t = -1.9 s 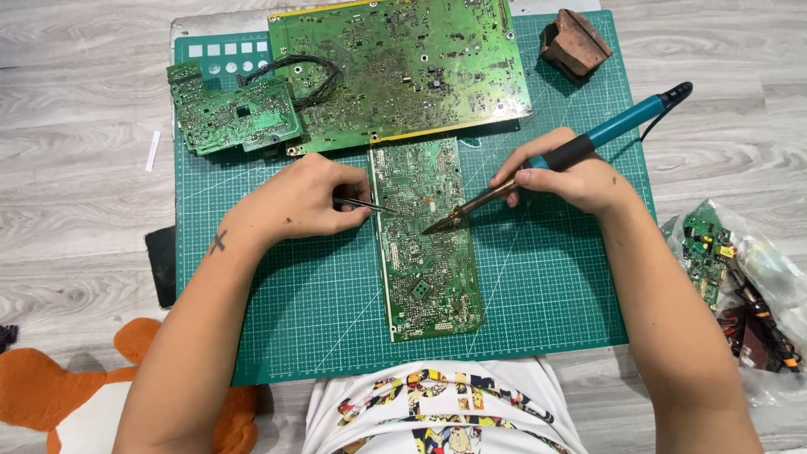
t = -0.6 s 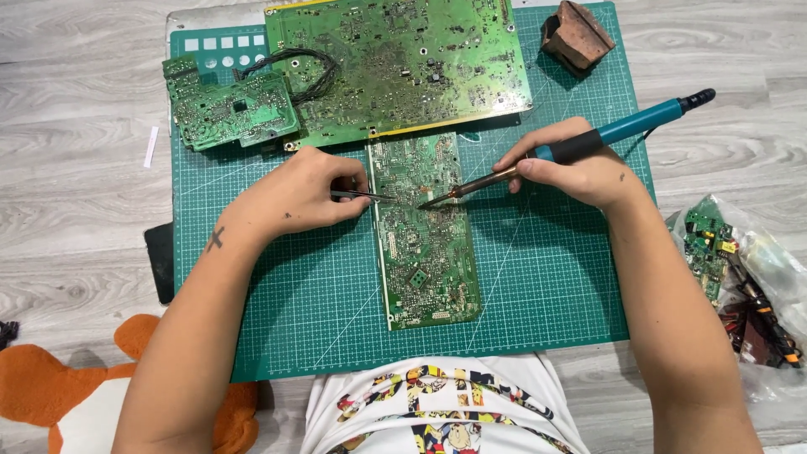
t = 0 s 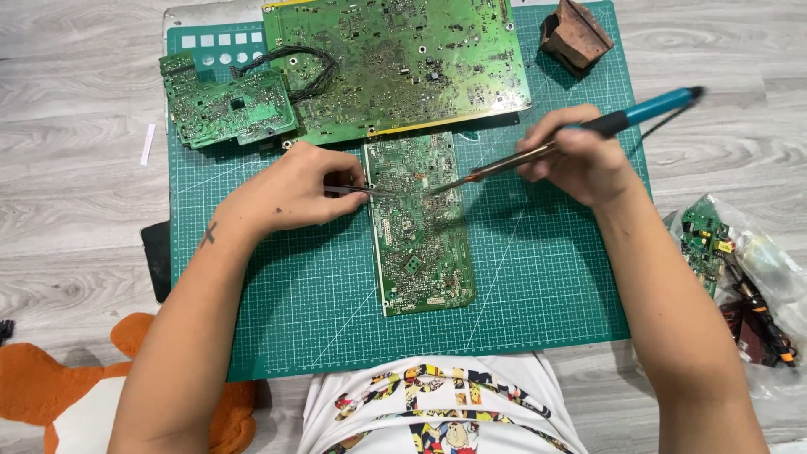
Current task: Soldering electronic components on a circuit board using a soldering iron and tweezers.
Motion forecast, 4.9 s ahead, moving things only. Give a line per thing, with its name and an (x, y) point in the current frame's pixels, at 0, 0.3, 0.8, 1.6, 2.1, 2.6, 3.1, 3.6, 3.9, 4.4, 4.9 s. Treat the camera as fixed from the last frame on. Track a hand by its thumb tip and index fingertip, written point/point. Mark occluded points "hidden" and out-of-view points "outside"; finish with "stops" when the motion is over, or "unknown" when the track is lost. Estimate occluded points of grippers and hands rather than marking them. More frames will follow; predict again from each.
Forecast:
teal soldering iron: (570, 139) (605, 125) (563, 141) (562, 143) (558, 150) (556, 150) (555, 152) stops
metal tweezers: (356, 190) (355, 188) (357, 188) (359, 195) (372, 211) stops
left hand: (354, 196)/(354, 196) (352, 198)/(352, 190) (355, 195)/(355, 195) (358, 198)/(365, 198) (367, 216)/(373, 211) (365, 216)/(369, 213) stops
right hand: (558, 134)/(525, 143) (637, 99)/(603, 112) (542, 142)/(514, 156) (533, 150)/(510, 159) (519, 167)/(500, 171) (518, 168)/(499, 172) (517, 171)/(498, 175) (517, 171)/(498, 174) stops

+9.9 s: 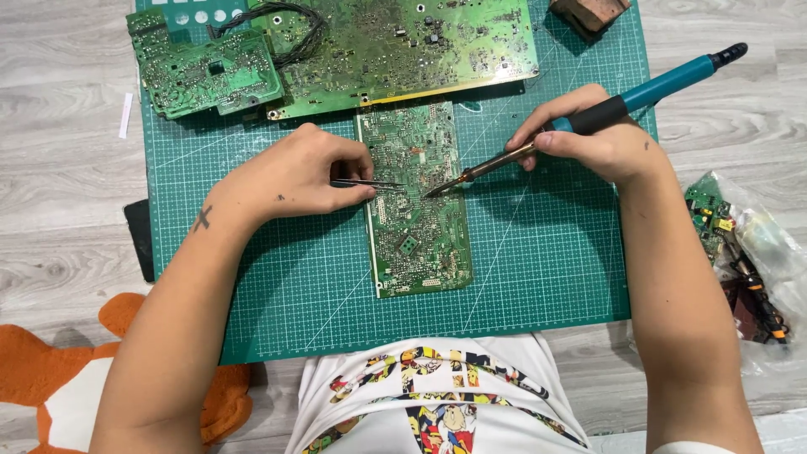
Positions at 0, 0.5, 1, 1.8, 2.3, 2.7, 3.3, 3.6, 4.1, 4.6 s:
teal soldering iron: (584, 121) (583, 123) (565, 133) (563, 136) stops
metal tweezers: (366, 183) (365, 183) (364, 182) (367, 182) (366, 182) (364, 202) (377, 215) stops
left hand: (362, 187)/(363, 186) (361, 188)/(363, 187) (361, 187)/(363, 185) (362, 187)/(363, 186) (362, 187)/(366, 186) (375, 208)/(378, 204) (383, 225)/(387, 213) stops
right hand: (536, 141)/(517, 144) (538, 143)/(516, 146) (525, 155)/(501, 161) (521, 159)/(499, 168) (519, 161)/(500, 170) stops

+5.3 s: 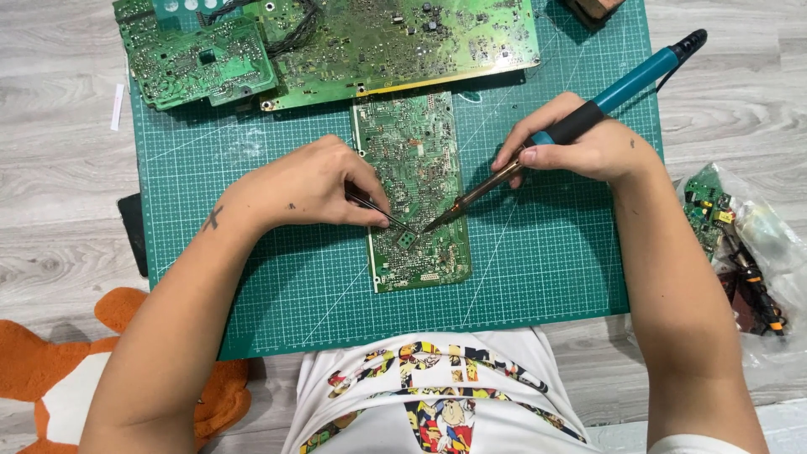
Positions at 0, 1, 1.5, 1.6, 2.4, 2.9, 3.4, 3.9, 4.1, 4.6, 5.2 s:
left hand: (381, 222)/(383, 209) (384, 220)/(386, 208) (388, 221)/(386, 211) (385, 222)/(386, 212) (383, 220)/(384, 210) (384, 217)/(385, 207) (387, 216)/(386, 206) (386, 209)/(387, 200) stops

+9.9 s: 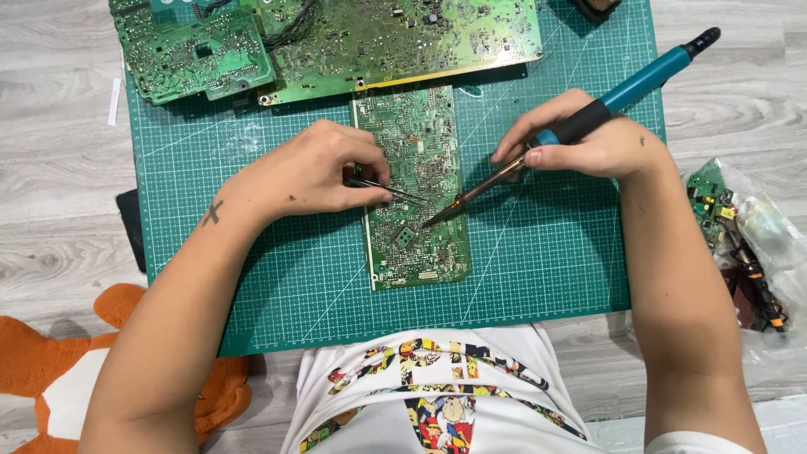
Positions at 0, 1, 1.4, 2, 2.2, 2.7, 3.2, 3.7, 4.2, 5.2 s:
teal soldering iron: (571, 126) (591, 114) (594, 113) (592, 114) (593, 114) (595, 113) stops
right hand: (522, 156)/(500, 157) (542, 148)/(519, 143) (541, 147)/(521, 143) (542, 149)/(520, 145) (542, 148)/(520, 144) stops

